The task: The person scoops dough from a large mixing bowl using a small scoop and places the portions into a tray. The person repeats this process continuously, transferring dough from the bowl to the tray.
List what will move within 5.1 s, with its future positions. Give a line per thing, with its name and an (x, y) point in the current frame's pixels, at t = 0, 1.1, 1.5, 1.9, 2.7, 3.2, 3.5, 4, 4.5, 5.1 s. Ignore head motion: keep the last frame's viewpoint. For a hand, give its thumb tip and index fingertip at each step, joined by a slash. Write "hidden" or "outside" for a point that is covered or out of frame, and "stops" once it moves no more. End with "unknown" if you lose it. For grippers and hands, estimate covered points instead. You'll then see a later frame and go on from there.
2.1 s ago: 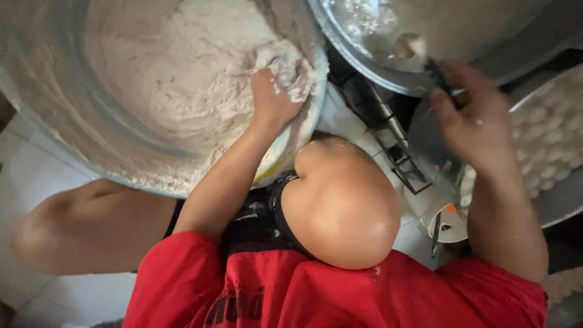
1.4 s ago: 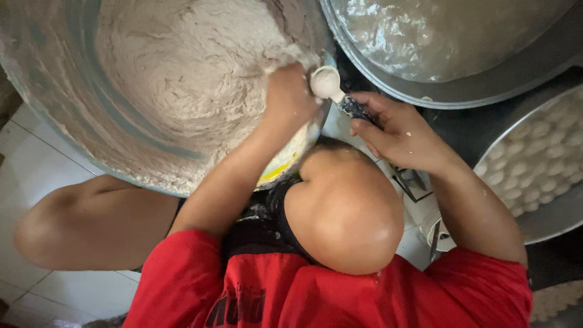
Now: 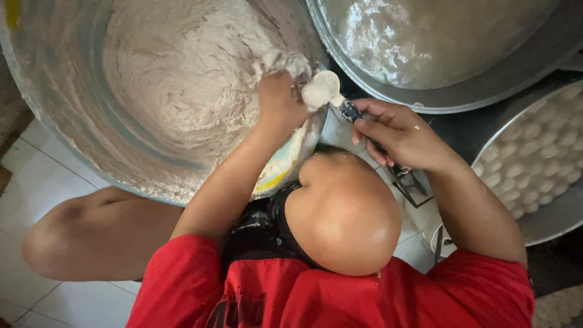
small white scoop with black handle: (343, 104) (348, 92) (343, 91) outside (347, 86) (452, 23) (339, 85) (390, 15) outside (333, 75)
left hand: (315, 97)/(296, 87) (325, 89)/(315, 85) (310, 84)/(298, 73) (305, 79)/(296, 77) (319, 81)/(301, 77) (310, 72)/(303, 73) (322, 83)/(314, 73) (251, 6)/(222, 9) (310, 54)/(300, 64) (312, 76)/(295, 66)
right hand: (358, 123)/(343, 110) (363, 115)/(362, 89) (362, 114)/(354, 92) (435, 23)/outside (368, 108)/(359, 87) (444, 55)/(448, 39) (353, 107)/(352, 79) (397, 37)/(392, 15) outside (353, 97)/(345, 77)

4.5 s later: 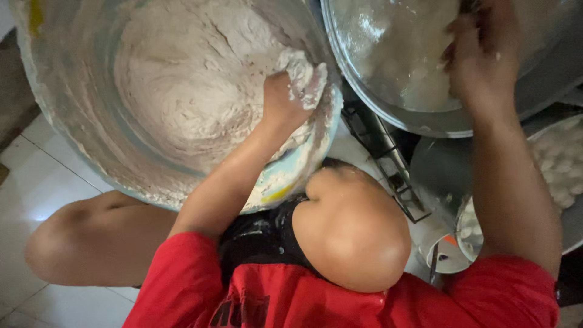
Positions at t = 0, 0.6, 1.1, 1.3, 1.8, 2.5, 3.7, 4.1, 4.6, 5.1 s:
small white scoop with black handle: (468, 7) (345, 97) (385, 56) (348, 97) (386, 40) (374, 57) (343, 86) (345, 65) (390, 19) (341, 93)
left hand: (322, 73)/(312, 81) (322, 93)/(305, 83) (322, 74)/(312, 80) (333, 91)/(328, 84) (270, 52)/(246, 36) (329, 69)/(311, 81) (326, 80)/(321, 77) (321, 83)/(300, 88) (316, 75)/(307, 83) (326, 86)/(309, 76)
right hand: (460, 27)/(458, 12) (363, 118)/(356, 99) (393, 79)/(393, 55) (359, 117)/(359, 88) (388, 63)/(385, 40) (390, 81)/(393, 62) (357, 107)/(352, 78) (360, 90)/(355, 65) (395, 45)/(393, 17) (354, 117)/(350, 90)

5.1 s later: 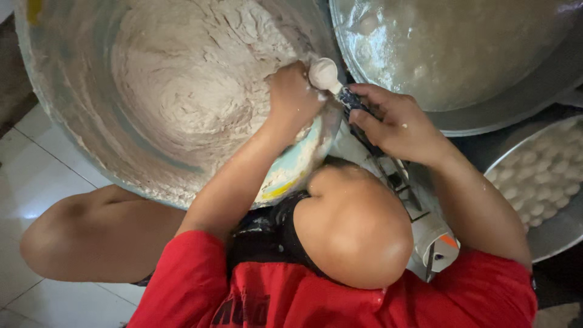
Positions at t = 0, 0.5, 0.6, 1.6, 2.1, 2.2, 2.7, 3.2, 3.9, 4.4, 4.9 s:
small white scoop with black handle: (342, 93) (451, 17) (473, 16) (479, 56) (469, 72) (478, 63) (449, 76) (384, 118) (424, 114) (355, 133) (441, 96)
mass of pale sticky dough: (205, 73) (211, 76) (210, 76) (226, 90) (226, 104) (229, 100) (225, 87) (235, 93) stops
left hand: (326, 86)/(309, 76) (280, 49)/(266, 44) (306, 77)/(297, 74) (217, 40)/(204, 29) (270, 90)/(269, 73) (213, 61)/(203, 44) (228, 167)/(224, 152) (336, 110)/(323, 112) (320, 111)/(309, 116) (339, 127)/(334, 123) (322, 107)/(315, 111)
right hand: (354, 116)/(351, 90) (461, 44)/(469, 13) (469, 41)/(476, 16) (480, 90)/(484, 66) (470, 102)/(474, 88) (474, 93)/(476, 81) (452, 105)/(462, 76) (401, 139)/(393, 122) (428, 135)/(436, 106) (368, 154)/(365, 126) (442, 122)/(449, 97)

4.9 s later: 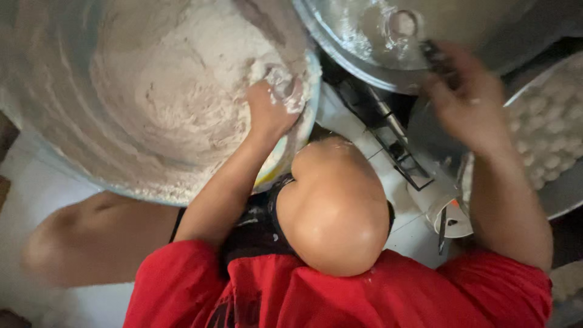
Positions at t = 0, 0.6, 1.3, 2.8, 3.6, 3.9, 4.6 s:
small white scoop with black handle: (426, 47) (325, 98) outside (334, 119) outside outside outside
mass of pale sticky dough: (196, 73) (196, 73) (184, 62) (175, 110) (226, 68) (207, 56) (203, 61)
left hand: (298, 80)/(292, 85) (315, 95)/(309, 92) (290, 60)/(280, 60) (315, 101)/(304, 101) (185, 106)/(175, 98) (266, 82)/(261, 79) (246, 140)/(244, 132)
right hand: (430, 78)/(435, 48) (344, 119)/(334, 93) outside (361, 142)/(350, 106) (468, 13)/outside (492, 2)/outside (447, 15)/outside

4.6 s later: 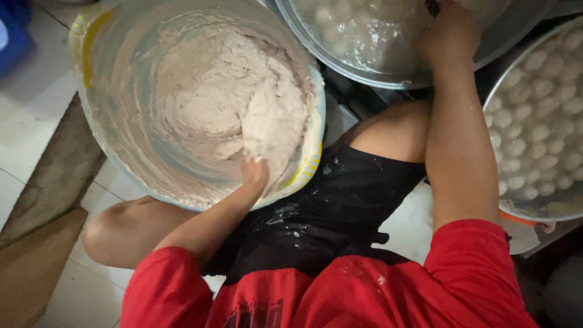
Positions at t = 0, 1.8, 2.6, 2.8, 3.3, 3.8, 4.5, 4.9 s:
small white scoop with black handle: (432, 6) (327, 116) hidden hidden (445, 34) (399, 74) (338, 128) (352, 104)
mass of pale sticky dough: (235, 100) (230, 102) (238, 117) (239, 120) (244, 109) (237, 102) (236, 114) (246, 114)
left hand: (272, 162)/(270, 156) (319, 115)/(313, 111) unknown
right hand: (432, 27)/(436, 10) (339, 130)/(333, 107) (458, 52)/(454, 57) (454, 50)/(448, 53) (441, 40)/(442, 22) (431, 45)/(437, 36) (353, 145)/(346, 120) (371, 116)/(360, 100)

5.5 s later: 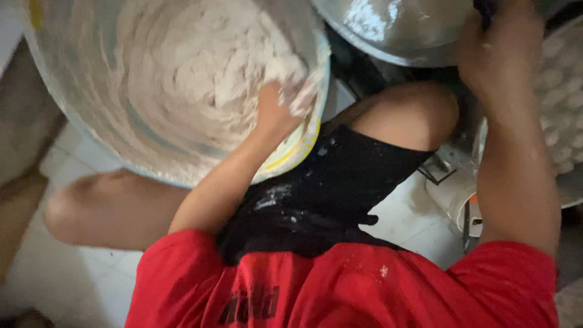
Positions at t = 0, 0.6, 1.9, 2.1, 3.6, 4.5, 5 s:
small white scoop with black handle: (486, 9) (329, 85) outside outside (331, 45) hidden hidden
mass of pale sticky dough: (223, 68) (211, 72) (223, 69) (219, 62) (207, 62) (227, 81) (233, 86)
left hand: (307, 92)/(298, 86) (308, 79)/(288, 76) (214, 52)/(192, 47) (245, 59)/(228, 59) (304, 46)/(292, 44) unknown
right hand: (472, 20)/outside (348, 101)/(341, 84) (379, 7)/outside outside (354, 62)/(351, 37) outside unknown

